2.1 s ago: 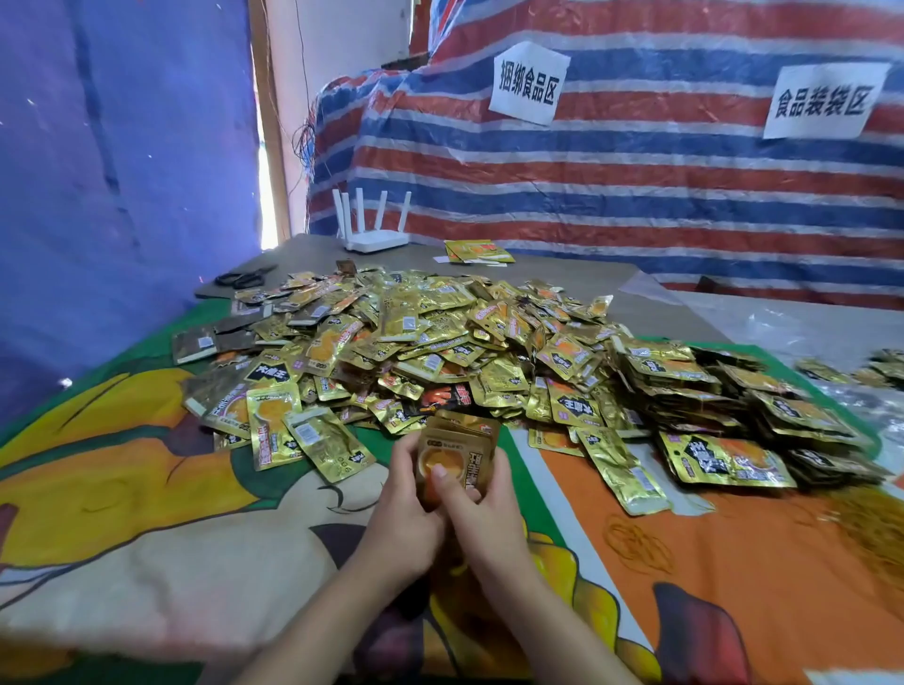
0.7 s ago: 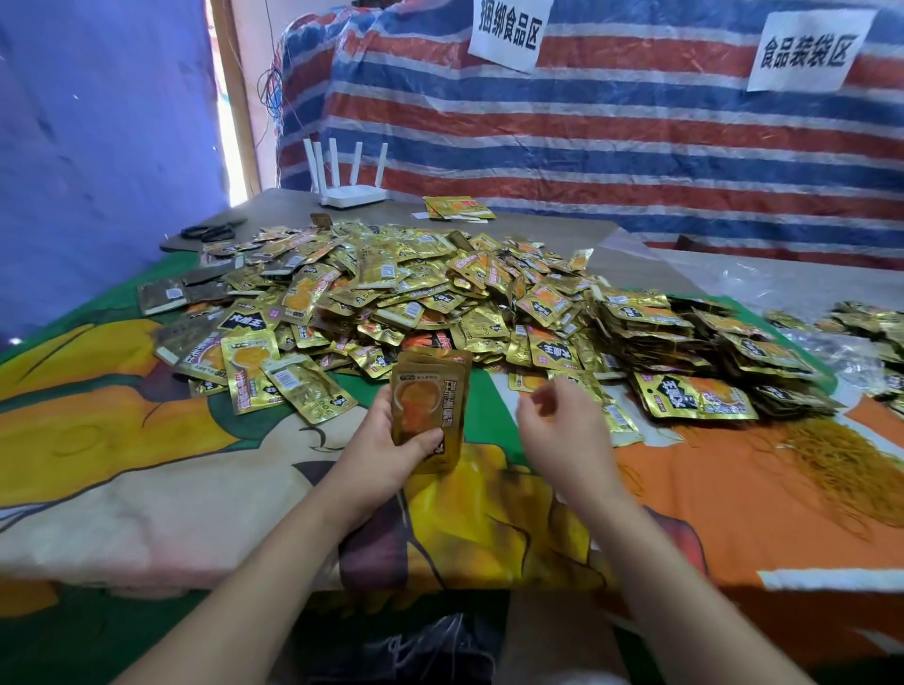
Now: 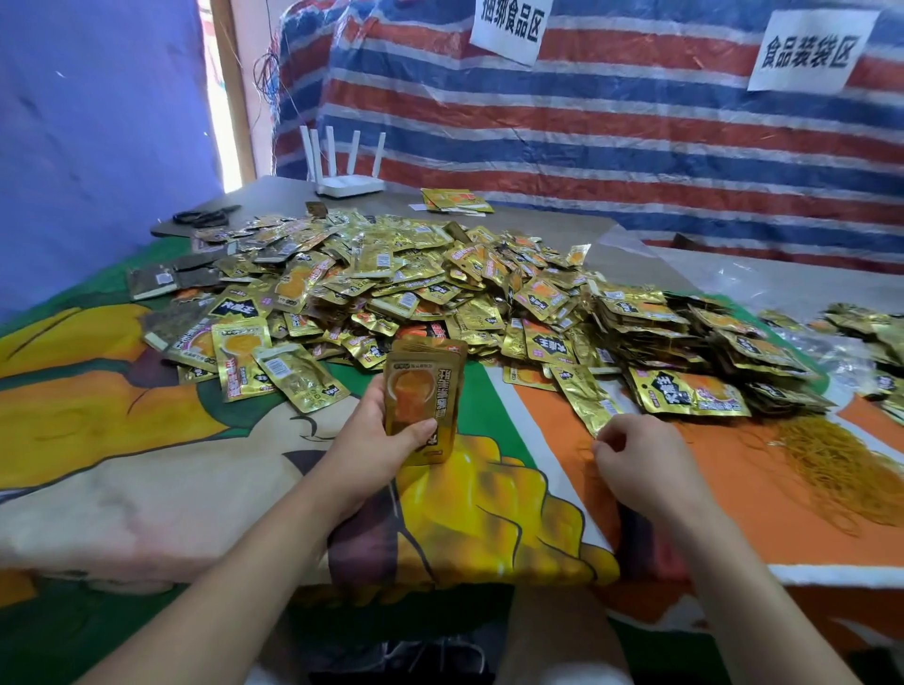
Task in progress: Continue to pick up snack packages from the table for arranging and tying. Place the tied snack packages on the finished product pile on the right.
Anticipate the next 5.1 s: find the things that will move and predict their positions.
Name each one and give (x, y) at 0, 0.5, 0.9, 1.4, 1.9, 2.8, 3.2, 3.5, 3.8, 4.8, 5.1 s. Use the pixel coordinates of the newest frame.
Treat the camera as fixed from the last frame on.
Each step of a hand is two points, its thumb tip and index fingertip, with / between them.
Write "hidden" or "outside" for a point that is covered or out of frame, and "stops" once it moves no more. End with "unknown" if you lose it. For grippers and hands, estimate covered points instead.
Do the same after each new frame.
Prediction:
stack of gold snack packets: (422, 397) (424, 398) (425, 398) (426, 399) (425, 399) (386, 380) (408, 392) (414, 390) (425, 396) (683, 364) (685, 368)
thin yellow rubber band: hidden (595, 431) (591, 433) (596, 426) (509, 355) hidden hidden hidden hidden hidden hidden
left hand: (434, 423)/(420, 381) (435, 422)/(419, 380) (433, 422)/(417, 382) (432, 424)/(418, 383) (434, 422)/(418, 377) (400, 397)/(395, 376) (420, 407)/(403, 370) (434, 409)/(420, 355) (439, 424)/(422, 361) (429, 394)/(415, 363) (425, 405)/(419, 373)
right hand: (599, 441)/(594, 448) (594, 411)/(600, 406) (594, 414)/(592, 416) (597, 408)/(606, 400) (511, 346)/(517, 344) (435, 353)/(438, 353) (466, 376)/(458, 373) (418, 382)/(411, 359) (428, 391)/(424, 376) (693, 361)/(705, 374) (695, 377)/(700, 388)

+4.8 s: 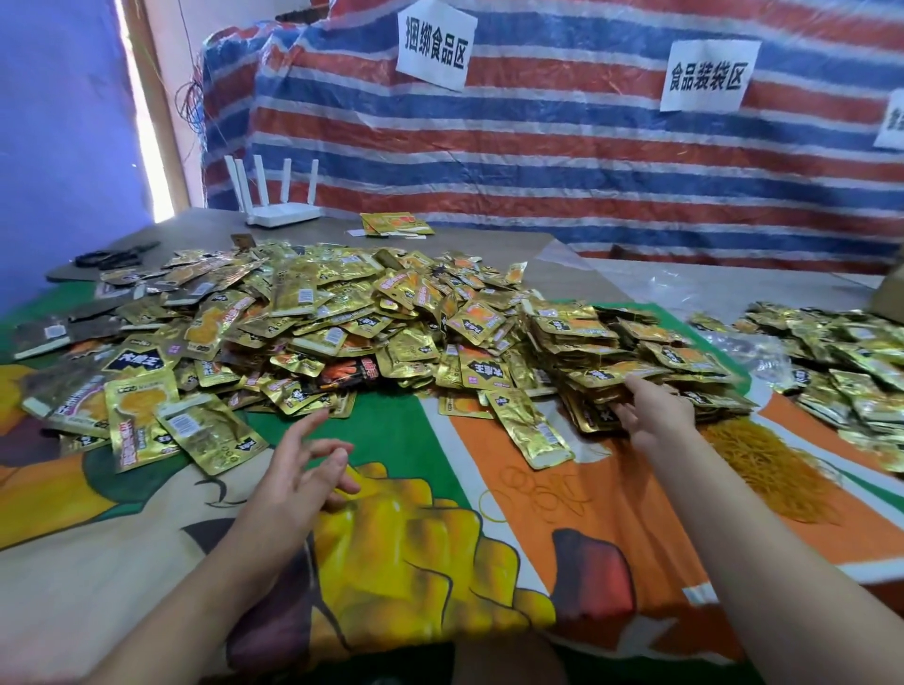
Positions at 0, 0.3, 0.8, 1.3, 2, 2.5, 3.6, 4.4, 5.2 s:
stack of gold snack packets: hidden hidden hidden hidden (247, 448) (232, 469) (155, 451) (160, 446) (92, 429)
left hand: (345, 443)/(331, 408) (341, 456)/(338, 419) (341, 458)/(352, 438) (312, 443)/(335, 436) (226, 417)/(243, 413) (183, 474)/(207, 467) (119, 427)/(145, 426) (146, 469)/(188, 390) (137, 407)/(126, 375)
right hand: (622, 376)/(635, 388) (625, 392)/(631, 403) (624, 398)/(635, 402) (421, 442)/(414, 440) (276, 406)/(279, 395) (269, 464)/(288, 448) (347, 368)/(323, 370) (366, 352)/(326, 308) (312, 440)/(293, 440)

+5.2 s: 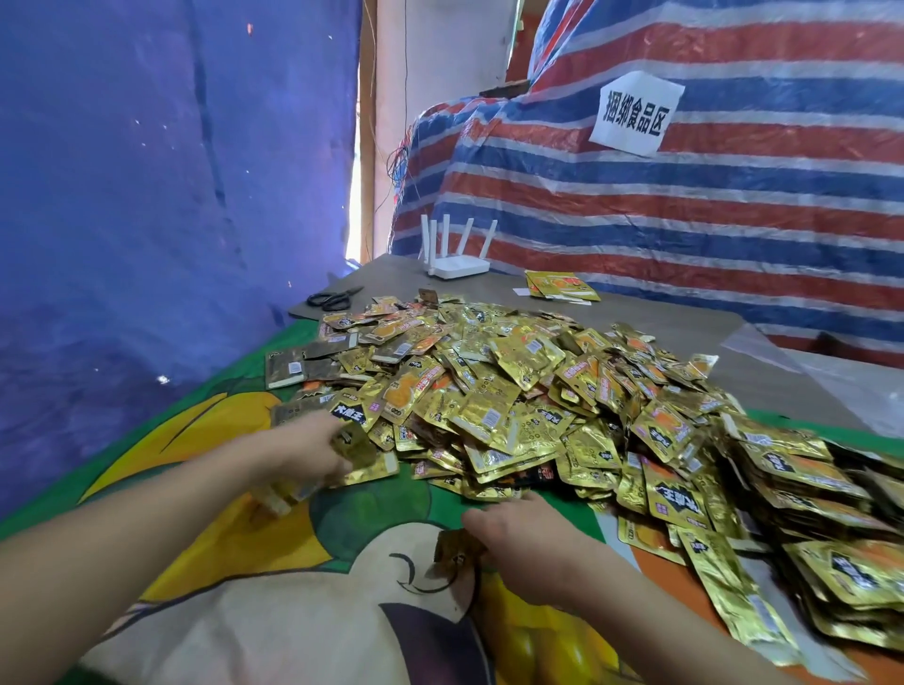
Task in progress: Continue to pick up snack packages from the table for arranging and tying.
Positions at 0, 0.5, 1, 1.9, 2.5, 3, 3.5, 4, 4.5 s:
stack of gold snack packets: (318, 473) (365, 439) (387, 445) (507, 534) (510, 539) (502, 552) (506, 557) (513, 560) (512, 561)
thin yellow rubber band: hidden hidden hidden hidden hidden hidden hidden (647, 592) (616, 569)
left hand: (352, 463)/(345, 427) (349, 467)/(354, 431) (385, 465)/(370, 403) (513, 586)/(492, 499) (504, 586)/(494, 528) (519, 597)/(492, 545) (522, 597)/(502, 541) (530, 606)/(502, 535) (533, 595)/(510, 542)
right hand: (494, 541)/(478, 537) (508, 412)/(489, 402) (505, 418)/(496, 412) (474, 573)/(501, 518) (505, 590)/(508, 516) (736, 642)/(723, 644) (684, 637)/(691, 652) (631, 567)/(630, 547) (626, 556)/(616, 527)

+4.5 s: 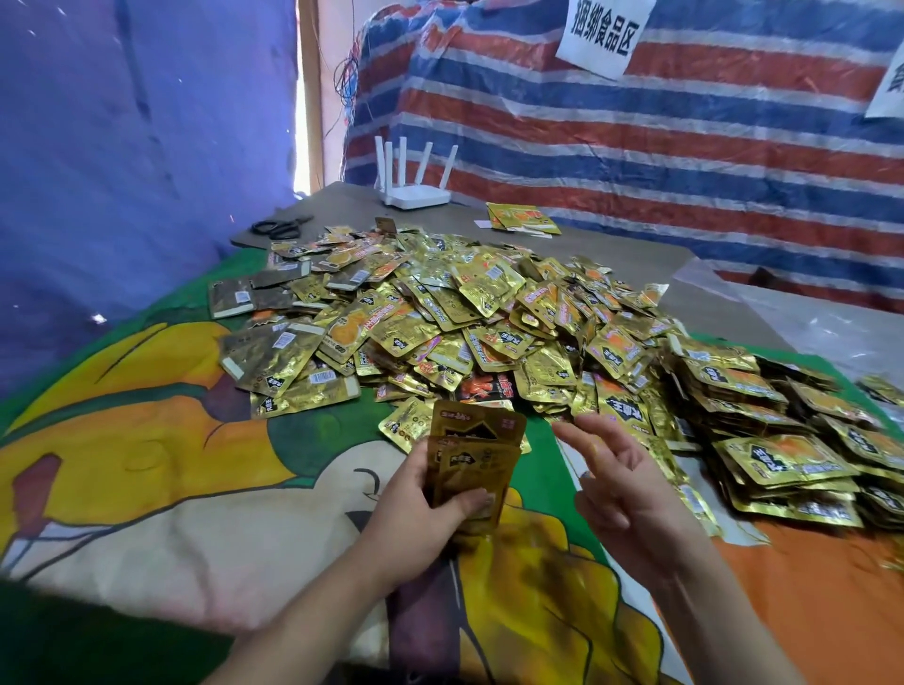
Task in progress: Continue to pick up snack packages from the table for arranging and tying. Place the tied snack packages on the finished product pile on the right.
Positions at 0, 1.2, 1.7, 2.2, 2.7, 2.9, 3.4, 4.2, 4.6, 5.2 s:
stack of gold snack packets: (473, 463) (516, 499) (465, 464) (472, 467) (527, 435) (520, 454) (526, 452) (806, 333) (799, 349) (801, 364)
thin yellow rubber band: (569, 463) (521, 499) (471, 440) (481, 466) hidden hidden hidden hidden hidden hidden
left hand: (493, 492)/(471, 447) (500, 538)/(525, 465) (476, 476)/(442, 436) (486, 481)/(469, 438) (521, 467)/(515, 414) (512, 491)/(508, 447) (519, 485)/(504, 436) (509, 407)/(496, 385) (492, 421)/(483, 401) (495, 413)/(485, 397)
right hand: (579, 451)/(571, 428) (513, 536)/(513, 448) (540, 445)/(556, 412) (545, 436)/(545, 437) (529, 451)/(546, 399) (522, 476)/(537, 423) (529, 465)/(534, 418) (818, 324)/(800, 337) (814, 337)/(814, 344) (821, 356)/(847, 378)

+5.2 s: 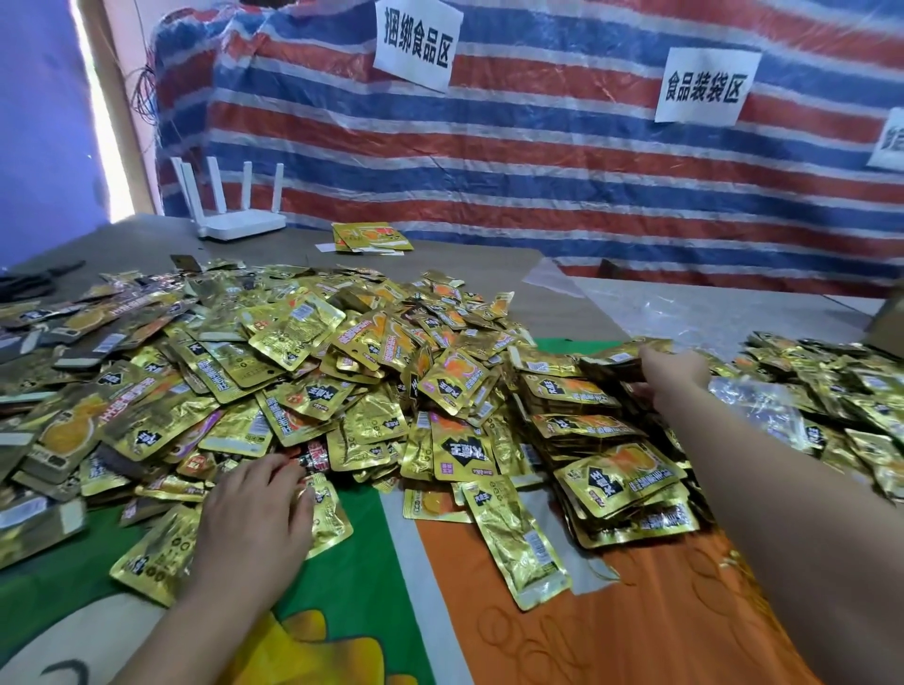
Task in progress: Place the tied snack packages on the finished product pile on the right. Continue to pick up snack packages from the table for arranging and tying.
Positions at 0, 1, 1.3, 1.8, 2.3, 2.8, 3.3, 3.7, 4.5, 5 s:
stack of gold snack packets: hidden (232, 569) (230, 584) (123, 642) (45, 556) (36, 555) (64, 619) outside outside outside
left hand: (305, 496)/(295, 475) (202, 543)/(204, 514) (205, 620)/(223, 538) (105, 645)/(83, 625) (21, 572)/(51, 513) (14, 569)/(25, 528) (67, 658)/(98, 526) outside outside outside
right hand: (644, 350)/(669, 366) (285, 560)/(289, 545) (263, 548)/(247, 507) (280, 566)/(291, 540) (253, 568)/(245, 525) (291, 553)/(257, 507) (259, 607)/(247, 591) (263, 611)/(239, 592) (46, 500)/outside outside

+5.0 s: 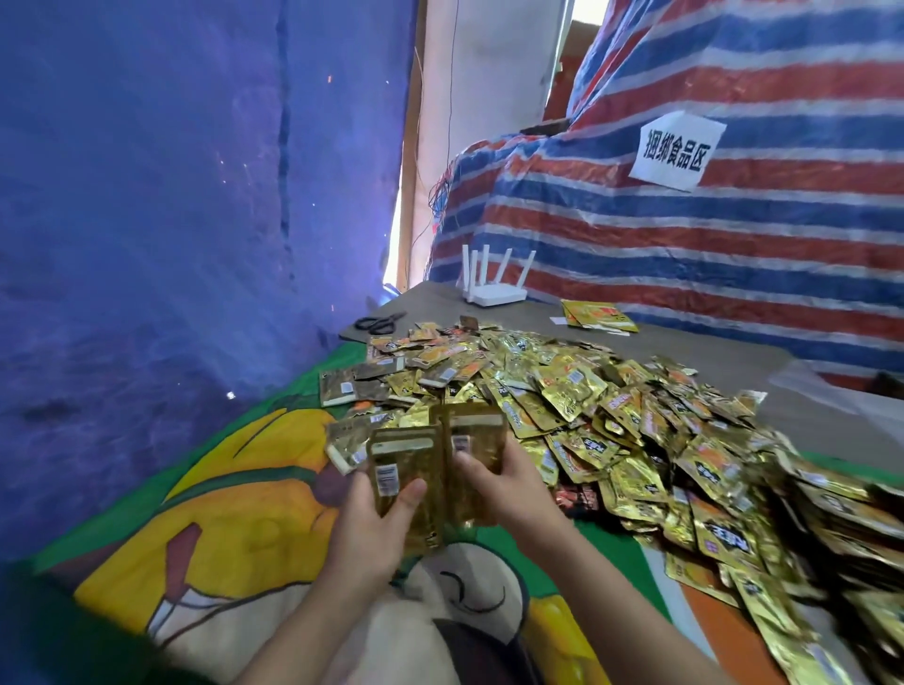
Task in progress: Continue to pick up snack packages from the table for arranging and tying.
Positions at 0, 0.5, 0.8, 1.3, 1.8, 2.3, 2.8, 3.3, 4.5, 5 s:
stack of gold snack packets: (435, 472) (604, 571) (609, 582) (597, 582) (594, 590) (595, 591) (597, 592) (597, 591) (601, 591) (566, 571)
thin yellow rubber band: hidden hidden hidden hidden hidden (771, 655) (774, 642) (759, 619) (592, 575) (577, 570)
left hand: (418, 478)/(399, 461) (605, 598)/(594, 530) (610, 630)/(584, 532) (599, 620)/(586, 559) (605, 618)/(583, 551) (599, 618)/(586, 565) (605, 616)/(579, 544) (607, 613)/(570, 537) (606, 609)/(581, 561) (581, 584)/(544, 544)
right hand: (452, 455)/(455, 440) (589, 574)/(599, 546) (584, 586)/(602, 561) (634, 590)/(613, 575) (764, 680)/(750, 666) (755, 630)/(758, 614) (775, 610)/(786, 614) (761, 618)/(756, 587) (579, 582)/(572, 523) (619, 582)/(624, 590)

